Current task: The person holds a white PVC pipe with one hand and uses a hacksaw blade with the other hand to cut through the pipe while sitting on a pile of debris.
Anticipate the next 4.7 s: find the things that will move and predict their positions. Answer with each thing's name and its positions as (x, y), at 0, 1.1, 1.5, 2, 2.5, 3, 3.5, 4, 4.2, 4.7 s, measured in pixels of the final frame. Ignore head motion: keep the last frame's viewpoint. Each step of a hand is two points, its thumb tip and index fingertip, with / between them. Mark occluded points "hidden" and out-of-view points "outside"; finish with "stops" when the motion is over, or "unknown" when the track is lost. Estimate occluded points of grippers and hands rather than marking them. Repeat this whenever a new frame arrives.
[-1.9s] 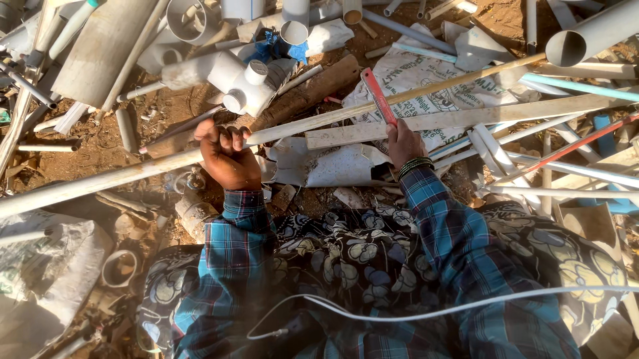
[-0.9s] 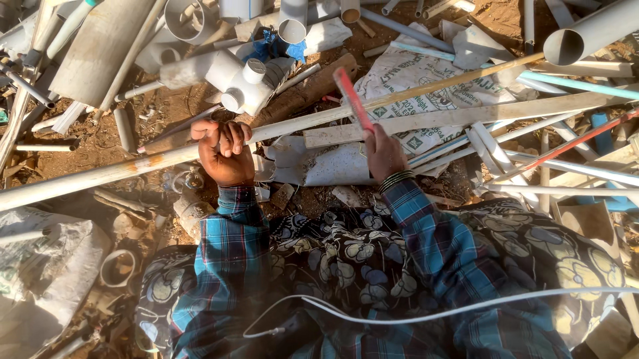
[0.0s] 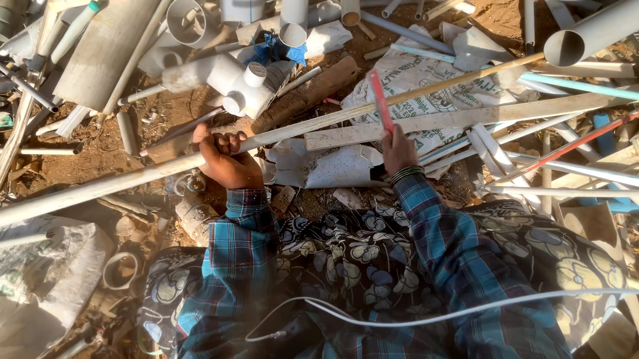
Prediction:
red hacksaw blade: (381, 103) (307, 128) (302, 129) (306, 126) (321, 123) (363, 103) (364, 102) (392, 101) (317, 118) (303, 130)
left hand: (204, 136)/(206, 128) (214, 138)/(213, 133) (215, 134)/(216, 131) (219, 135)/(216, 133) (219, 137)/(217, 133) (212, 133)/(214, 128) stops
right hand: (384, 129)/(388, 134) (333, 158)/(339, 155) (339, 155)/(343, 148) (334, 154)/(336, 151) (343, 153)/(347, 146) (371, 134)/(373, 141) (368, 132)/(372, 134) (388, 125)/(390, 131) (334, 153)/(342, 153) (334, 158)/(337, 157)

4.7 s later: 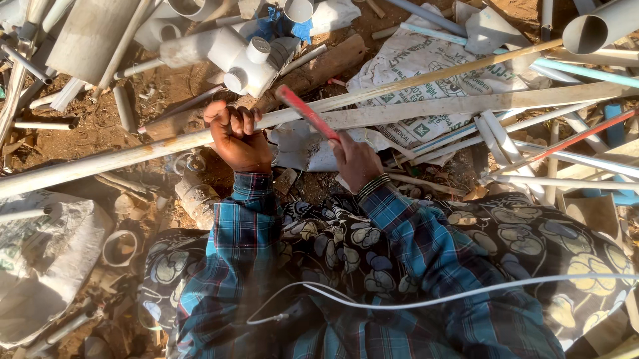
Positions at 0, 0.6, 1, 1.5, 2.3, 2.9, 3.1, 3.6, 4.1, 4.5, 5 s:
red hacksaw blade: (309, 114) (412, 89) (393, 94) (424, 93) (388, 88) (393, 85) (372, 97) (395, 87) (416, 98) (395, 91) (401, 90)
left hand: (218, 113)/(220, 109) (214, 114)/(217, 106) (218, 114)/(220, 106) (221, 115)/(219, 107) (231, 120)/(218, 107) (235, 118)/(219, 113) (228, 119)/(215, 114) (216, 120)/(223, 118) (222, 113)/(219, 105) (228, 124)/(223, 111) (223, 125)/(229, 119)
right hand: (340, 142)/(343, 142) (414, 112)/(411, 124) (397, 117)/(401, 121) (417, 115)/(416, 122) (392, 113)/(393, 119) (399, 117)/(396, 123) (383, 126)/(389, 125) (401, 113)/(397, 127) (417, 122)/(412, 137) (400, 119)/(395, 126) (400, 113)/(398, 125)

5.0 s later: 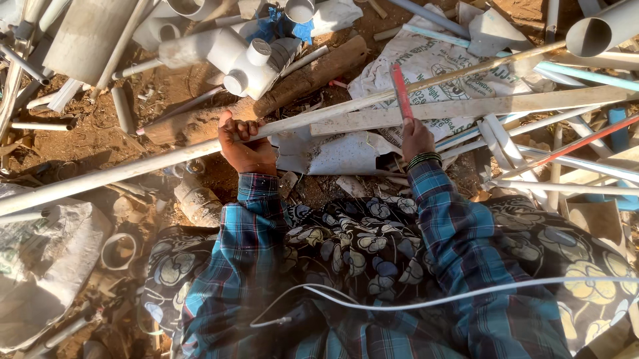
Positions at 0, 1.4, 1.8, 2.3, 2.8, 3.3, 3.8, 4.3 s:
long white PVC pipe with stains: (273, 128) (280, 115) (288, 117) (286, 122) (285, 121) (284, 120) (284, 120) (290, 115)
red hacksaw blade: (401, 93) (410, 85) (384, 87) (395, 91) (396, 90) (426, 83) (396, 82) (345, 90)
left hand: (223, 122)/(229, 117) (226, 110)/(230, 103) (226, 117)/(240, 111) (228, 117)/(239, 117) (232, 115)/(238, 110) (229, 114)/(235, 112) (228, 114)/(235, 107) (239, 108)/(246, 101)
right hand: (400, 116)/(397, 127) (410, 112)/(403, 126) (389, 117)/(388, 120) (396, 115)/(400, 115) (396, 111)/(399, 115) (423, 107)/(420, 116) (389, 115)/(390, 122) (358, 124)/(357, 130)

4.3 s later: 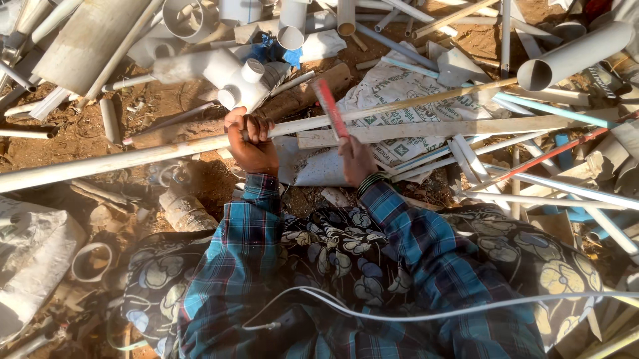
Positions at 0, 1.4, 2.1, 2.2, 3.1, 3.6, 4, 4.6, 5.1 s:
long white PVC pipe with stains: (284, 129) (260, 122) (263, 121) (266, 118) (274, 119) (277, 125) (274, 128) (275, 120) (274, 127)
red hacksaw blade: (332, 109) (312, 107) (385, 85) (358, 81) (367, 85) (322, 105) (373, 90) (314, 112) (317, 116)
left hand: (233, 119)/(241, 113) (243, 124)/(223, 108) (246, 123)/(226, 111) (251, 122)/(231, 107) (255, 127)/(234, 115) (257, 130)/(242, 126) (254, 132)/(238, 127) (260, 122)/(250, 120) (256, 125)/(250, 123)
right hand: (343, 141)/(341, 146) (335, 138)/(339, 142) (383, 103)/(378, 117) (370, 108)/(367, 122) (375, 113)/(373, 125) (346, 131)/(345, 141) (376, 111)/(372, 125) (338, 137)/(340, 146) (335, 143)/(337, 150)

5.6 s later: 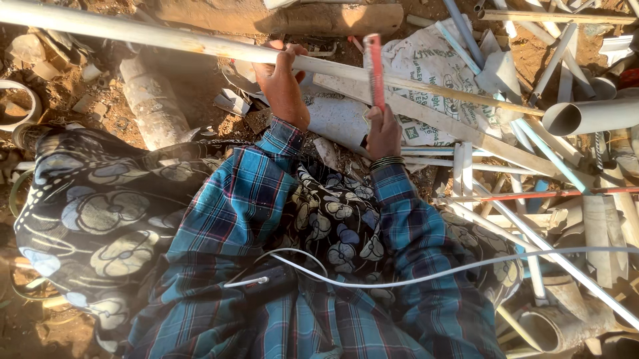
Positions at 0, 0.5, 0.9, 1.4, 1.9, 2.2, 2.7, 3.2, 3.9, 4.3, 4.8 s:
long white PVC pipe with stains: (312, 64) (307, 59) (312, 57) (308, 58) (312, 68) (323, 60) (323, 57) (313, 57) (300, 68) (303, 67) (297, 70)
red hacksaw blade: (375, 74) (391, 73) (383, 73) (406, 76) (426, 88) (398, 71) (423, 79) (435, 85) (352, 83) (352, 78) (363, 82)
left hand: (288, 51)/(281, 46) (288, 49)/(271, 43) (291, 49)/(275, 34) (290, 56)/(273, 40) (290, 60)/(277, 45) (307, 56)/(296, 45) (311, 47)/(305, 46) (285, 36)/(284, 40) (235, 29)/(242, 24) (231, 27)/(250, 26) (225, 29)/(248, 36)
right hand: (378, 106)/(373, 112) (386, 102)/(379, 112) (378, 105)/(371, 117) (399, 105)/(390, 117) (418, 108)/(410, 120) (392, 107)/(382, 117) (414, 106)/(404, 117) (416, 106)/(407, 116) (367, 120)/(360, 126) (368, 120)/(360, 128) (371, 126)/(361, 133)

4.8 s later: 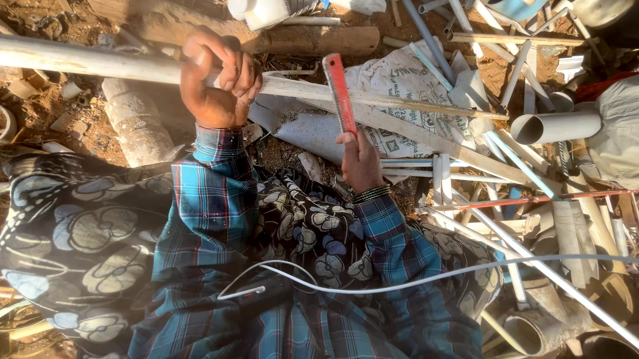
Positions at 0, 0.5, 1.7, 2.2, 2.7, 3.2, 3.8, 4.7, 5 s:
long white PVC pipe with stains: (274, 86) (278, 87) (305, 95) (291, 86) (288, 84) (243, 85) (256, 84) (273, 89) (269, 91)
red hacksaw blade: (340, 95) (380, 100) (358, 84) (386, 88) (432, 70) (374, 79) (349, 78) (331, 77) (360, 80)
left hand: (199, 48)/(223, 54) (207, 55)/(230, 60) (253, 67)/(277, 75) (234, 44)/(261, 49) (209, 45)/(229, 37) (185, 61)/(197, 54) (202, 56)/(219, 52) (229, 65)/(241, 61) (224, 67)/(234, 59)
right hand: (350, 137)/(341, 144) (375, 132)/(365, 140) (360, 130)/(350, 139) (383, 125)/(375, 133) (424, 101)/(412, 113) (366, 110)/(364, 119) (352, 110)/(347, 121) (337, 118)/(332, 126) (357, 106)/(351, 119)

